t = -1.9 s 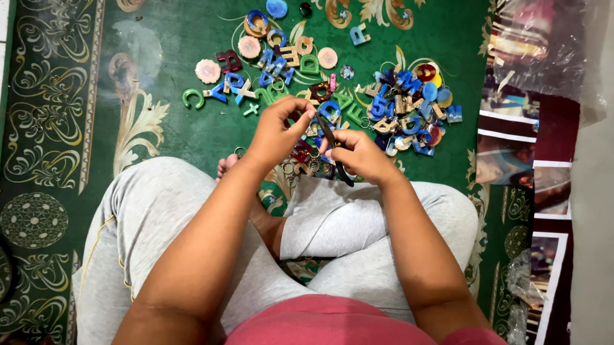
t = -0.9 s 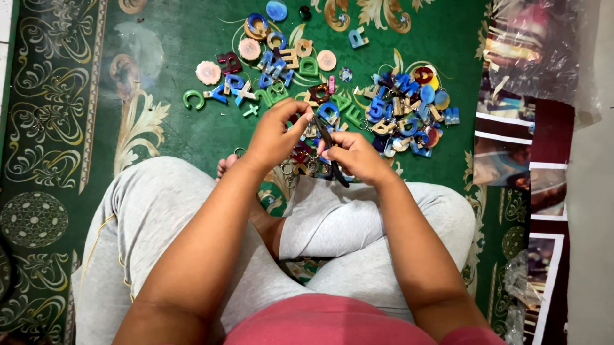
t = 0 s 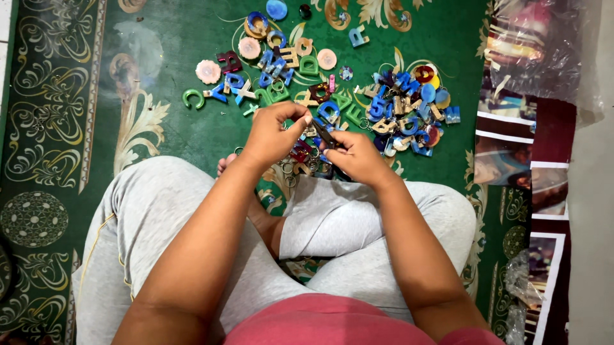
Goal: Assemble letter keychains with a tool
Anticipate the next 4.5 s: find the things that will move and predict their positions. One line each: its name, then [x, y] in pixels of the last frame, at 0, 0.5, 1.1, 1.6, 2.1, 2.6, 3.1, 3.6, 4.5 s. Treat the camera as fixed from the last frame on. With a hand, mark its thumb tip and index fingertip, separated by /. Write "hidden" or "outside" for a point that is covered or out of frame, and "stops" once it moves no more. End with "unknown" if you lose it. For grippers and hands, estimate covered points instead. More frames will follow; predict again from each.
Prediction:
black pliers: [331, 143] [331, 141] [333, 138] [335, 138] [336, 136] [334, 132] [335, 130] [331, 138] [331, 138]
blue and tan letter charm: [272, 63] [272, 63] [272, 63] [272, 63] [277, 73] [282, 82] [287, 91] [303, 96] [314, 105]
blue and tan letter X: [244, 92] [244, 92] [246, 90] [257, 108] hidden hidden hidden hidden [255, 112]
left hand: [309, 119]/[310, 118] [309, 117]/[314, 114] [261, 130]/[251, 99] [260, 125]/[253, 109] [282, 94]/[270, 63] [277, 79]/[265, 59] [276, 85]/[281, 75] [294, 90]/[301, 82] [308, 97]/[316, 91]
right hand: [326, 155]/[320, 150] [326, 153]/[322, 147] [327, 151]/[323, 145] [330, 150]/[325, 145] [330, 144]/[327, 139] [329, 142]/[324, 137] [331, 141]/[326, 136] [327, 150]/[322, 146] [330, 152]/[323, 148]

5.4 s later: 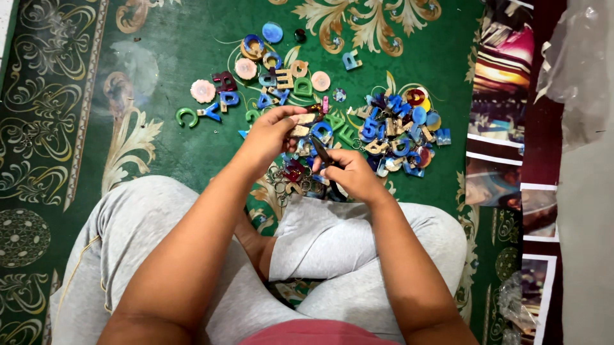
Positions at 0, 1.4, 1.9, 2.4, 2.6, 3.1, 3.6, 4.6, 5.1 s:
blue and tan letter charm: [302, 124] [307, 131] [307, 137] [305, 145] [305, 146] [303, 143] [310, 148] stops
left hand: [296, 119]/[304, 112] [302, 124]/[315, 118] [303, 124]/[302, 106] [309, 132]/[310, 128] [311, 127]/[313, 127] [310, 123]/[314, 122] [317, 132]/[321, 130] stops
right hand: [321, 172]/[314, 169] [325, 176]/[315, 173] [327, 165]/[320, 161] [326, 167]/[321, 164] [324, 168]/[319, 164] [331, 175]/[319, 154] stops

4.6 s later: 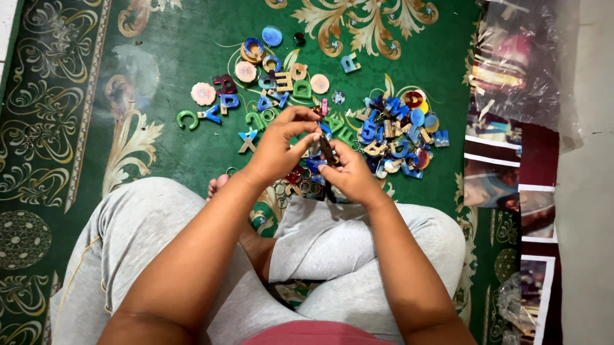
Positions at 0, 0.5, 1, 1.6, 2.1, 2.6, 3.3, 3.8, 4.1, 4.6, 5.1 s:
black pliers: [328, 156] [329, 157] [338, 148] [345, 139] [337, 144] [333, 148] [321, 158] [320, 158] [323, 162] [325, 165] [344, 148]
metal key ring with chain: hidden hidden [317, 128] [322, 134] [318, 130] hidden hidden hidden hidden hidden [322, 144]
left hand: [317, 135]/[322, 134] [319, 134]/[320, 134] [313, 128]/[313, 127] [314, 133]/[317, 129] [312, 129]/[316, 128] [306, 120]/[311, 121] [310, 122]/[312, 123] [312, 127]/[315, 127] [316, 129]/[319, 128] [318, 130]/[320, 130] [322, 135]/[324, 135]
right hand: [315, 165]/[316, 155] [321, 166]/[318, 155] [322, 152]/[324, 149] [320, 147]/[331, 126] [320, 152]/[328, 144] [320, 158]/[324, 142] [322, 166]/[315, 156] [313, 172]/[312, 164] [312, 175]/[313, 172] [315, 175]/[311, 173] [329, 150]/[327, 145]

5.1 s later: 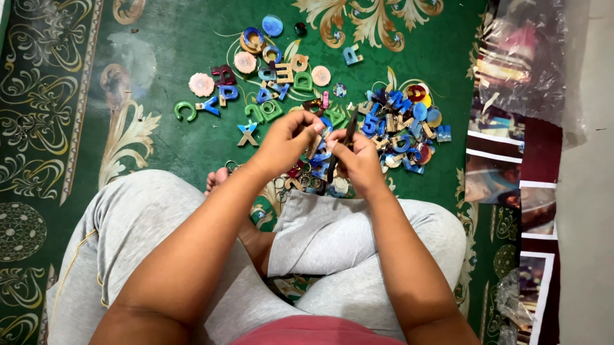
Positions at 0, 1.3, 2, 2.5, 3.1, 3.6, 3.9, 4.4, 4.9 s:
black pliers: [345, 142] [347, 140] [342, 137] [327, 152] [327, 157] [332, 153] [341, 141] stops
metal key ring with chain: [323, 137] [325, 140] [320, 125] hidden hidden hidden [319, 136] [319, 139] [313, 115]
left hand: [323, 128]/[325, 128] [323, 147]/[323, 141] [320, 125]/[324, 124] [312, 120]/[316, 120] [318, 129]/[324, 128] [316, 126]/[321, 126] [318, 132]/[322, 133] [315, 131]/[320, 132] [306, 111]/[317, 97]
right hand: [330, 144]/[328, 139] [329, 141]/[329, 140] [334, 153]/[330, 132] [320, 171]/[316, 152] [319, 174]/[320, 168] [321, 165]/[320, 159] [322, 154]/[326, 142] [321, 152]/[324, 140] [318, 152]/[320, 144]

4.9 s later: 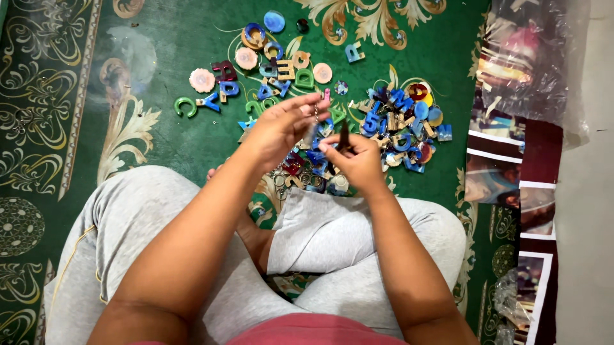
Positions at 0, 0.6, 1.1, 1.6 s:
black pliers: [342, 144] [337, 139] [375, 145] [388, 134]
blue and tan letter charm: [315, 137] [319, 130] [376, 123] [403, 102]
left hand: [309, 109]/[319, 96] [310, 125]/[320, 87] [287, 115]/[294, 103] [233, 117]/[231, 111]
right hand: [319, 151]/[322, 142] [320, 141]/[324, 142] [383, 119]/[385, 134] [403, 122]/[402, 124]

